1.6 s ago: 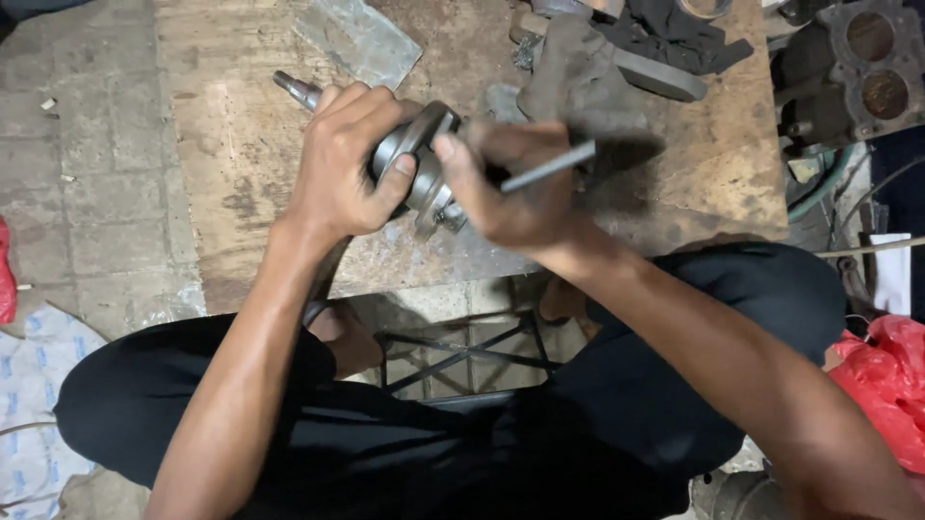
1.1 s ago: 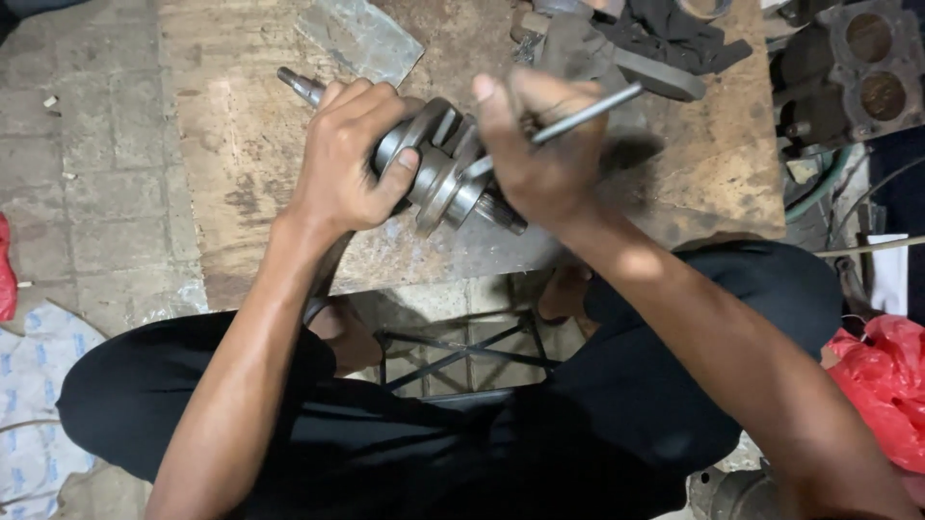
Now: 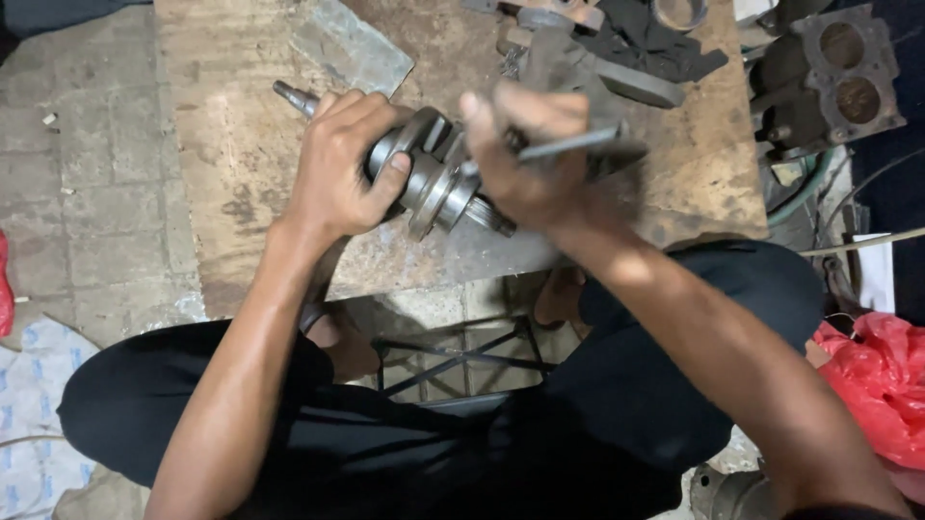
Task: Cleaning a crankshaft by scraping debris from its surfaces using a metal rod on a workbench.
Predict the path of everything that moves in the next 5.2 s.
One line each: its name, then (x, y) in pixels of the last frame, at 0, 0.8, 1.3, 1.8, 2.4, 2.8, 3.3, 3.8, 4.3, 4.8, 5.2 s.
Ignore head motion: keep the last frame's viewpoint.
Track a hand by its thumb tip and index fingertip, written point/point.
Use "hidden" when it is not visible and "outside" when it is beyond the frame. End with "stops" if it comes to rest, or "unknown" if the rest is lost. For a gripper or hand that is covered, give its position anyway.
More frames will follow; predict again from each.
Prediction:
metal scraper rod: (539, 150) (504, 193) (546, 129) (517, 169) (526, 160) (505, 187) (541, 138) (508, 192) (535, 147) (513, 161) (511, 159)
right hand: (476, 105)/(485, 160) (435, 154)/(462, 193) (481, 73)/(512, 139) (432, 124)/(479, 184) (456, 118)/(469, 177) (434, 148)/(465, 192) (480, 87)/(502, 148) (434, 154)/(464, 196) (472, 101)/(482, 163) (437, 129)/(452, 185) (436, 120)/(469, 180)

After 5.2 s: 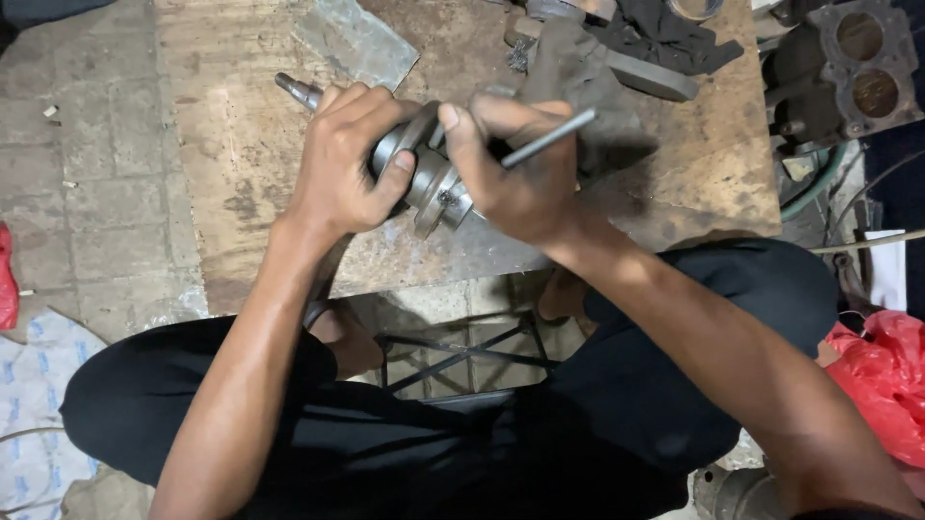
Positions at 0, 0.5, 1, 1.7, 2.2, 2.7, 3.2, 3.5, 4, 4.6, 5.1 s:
metal scraper rod: (522, 155) (551, 136) (511, 169) (538, 129) (524, 168) (555, 128) (516, 181) (506, 185) (546, 139) (539, 160) (512, 187)
right hand: (445, 114)/(478, 176) (486, 89)/(488, 146) (438, 139)/(451, 191) (467, 86)/(488, 148) (447, 128)/(493, 179) (482, 74)/(525, 138) (438, 145)/(461, 190) (432, 149)/(457, 188) (471, 95)/(517, 152) (471, 114)/(480, 161) (439, 144)/(456, 192)

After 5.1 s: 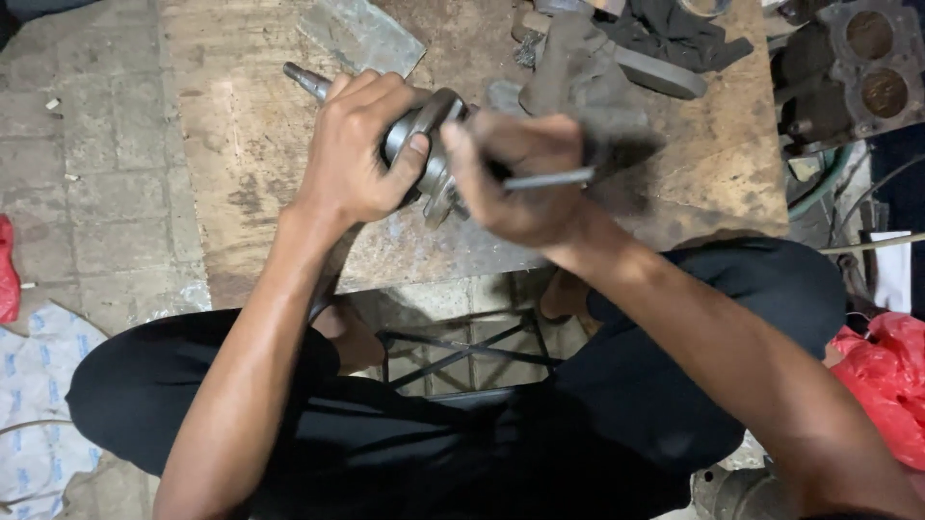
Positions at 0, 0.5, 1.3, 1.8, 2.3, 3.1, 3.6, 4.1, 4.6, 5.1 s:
metal scraper rod: (522, 182) (552, 134) (546, 163) (564, 138) (525, 177) (554, 130) (528, 165) (568, 117) (529, 182) (573, 109)
left hand: (423, 140)/(435, 111) (424, 133)/(432, 112) (427, 131)/(434, 114) (428, 130)/(436, 112) (427, 133)/(437, 115) (430, 123)/(432, 107) (425, 130)/(435, 114) stops
right hand: (449, 137)/(465, 186) (482, 84)/(508, 145) (473, 115)/(491, 169) (498, 85)/(509, 140) (453, 133)/(479, 180) (482, 81)/(486, 139) (457, 121)/(462, 168) (504, 58)/(514, 120) (456, 129)/(495, 179) (503, 51)/(516, 120)

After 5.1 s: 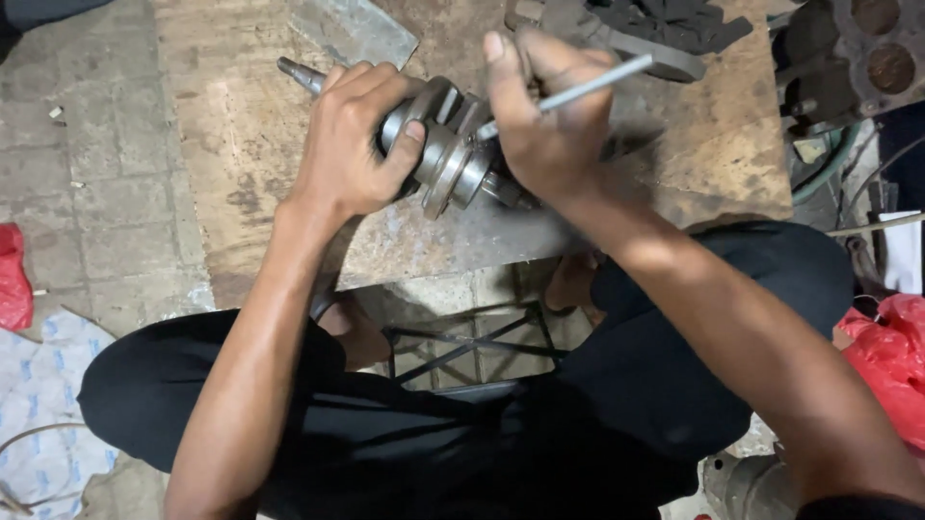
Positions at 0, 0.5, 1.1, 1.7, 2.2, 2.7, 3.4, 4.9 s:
steel crankshaft: (415, 133) (412, 131) (410, 130) (405, 135) (407, 153) stops
metal scraper rod: (564, 97) (515, 157) (505, 176) (544, 135) (635, 42) (575, 88) (525, 188) (551, 139)
left hand: (418, 124)/(424, 105) (413, 131)/(426, 106) (410, 127)/(423, 104) (406, 137)/(423, 108) (392, 163)/(409, 119) (396, 162)/(416, 117) (407, 169)/(406, 124) (406, 162)/(410, 122)
right hand: (490, 40)/(507, 109) (437, 122)/(468, 172) (430, 136)/(453, 172) (459, 89)/(488, 147) outside/(567, 50) (525, 47)/(511, 111) (443, 161)/(485, 193) (463, 89)/(513, 159)

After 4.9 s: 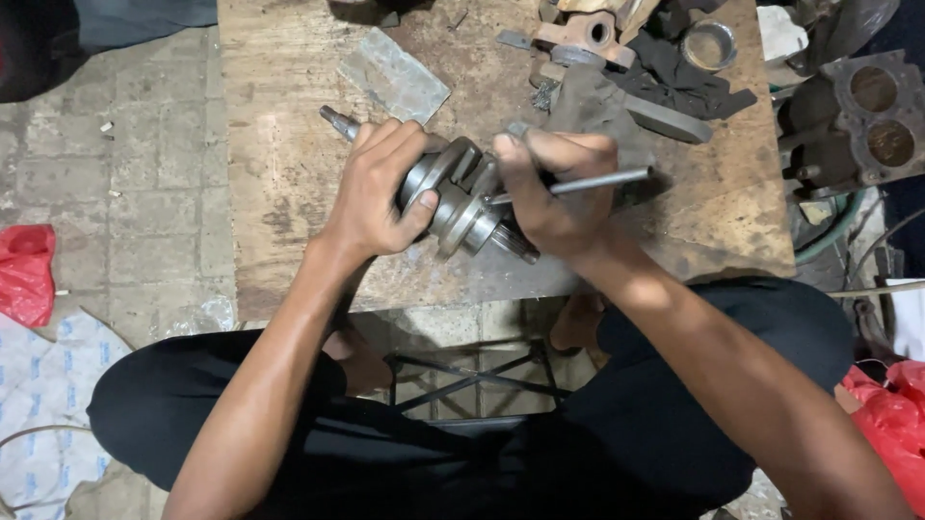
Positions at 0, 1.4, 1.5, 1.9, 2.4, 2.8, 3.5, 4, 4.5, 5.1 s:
metal scraper rod: (569, 186) (543, 152) (552, 143) (585, 136) (536, 272) (558, 237) (561, 226) (562, 235) (572, 208) (574, 191)
left hand: (432, 197)/(438, 161) (433, 197)/(436, 160) (433, 196)/(437, 161) (427, 191)/(418, 180) (437, 196)/(440, 162) stops
right hand: (493, 137)/(534, 202) (476, 121)/(507, 194) (488, 109)/(515, 188) (533, 91)/(515, 147) (460, 242)/(509, 264) (488, 198)/(519, 241) (471, 206)/(517, 248) (492, 181)/(505, 227) (482, 193)/(507, 238) (494, 158)/(513, 220)

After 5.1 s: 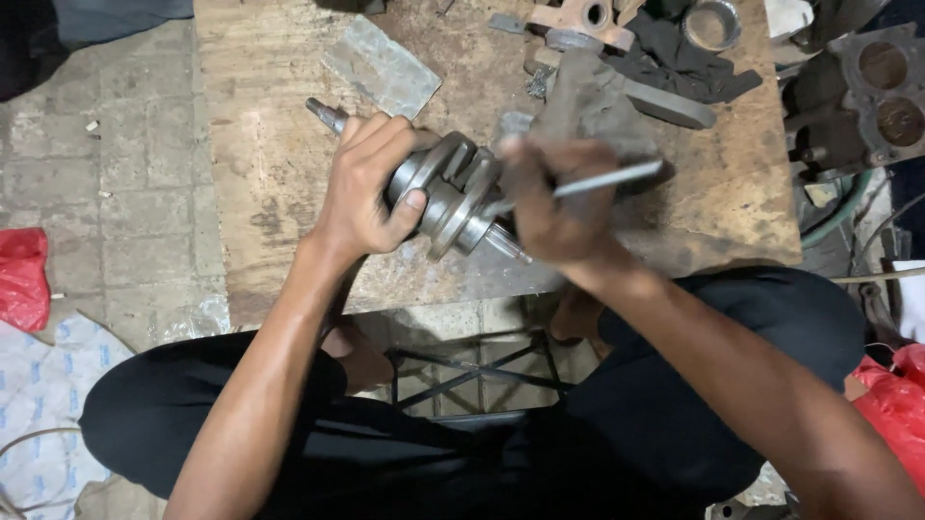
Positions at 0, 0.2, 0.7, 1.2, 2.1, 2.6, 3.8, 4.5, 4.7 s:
metal scraper rod: (572, 188) (548, 212) (583, 167) (565, 170) (575, 172) (576, 173) (536, 213) (564, 156) (531, 199)
left hand: (426, 199)/(433, 156) (425, 198)/(435, 156) (428, 199)/(434, 157) (428, 200)/(434, 156) (430, 197)/(435, 156) (428, 197)/(434, 156) (415, 200)/(435, 158) (406, 208)/(428, 159) (414, 213)/(435, 159)
right hand: (487, 154)/(508, 218) (474, 175)/(500, 227) (519, 117)/(525, 192) (517, 132)/(534, 190) (513, 126)/(517, 197) (524, 122)/(524, 186) (473, 183)/(490, 230) (500, 132)/(504, 186) (455, 174)/(476, 225)

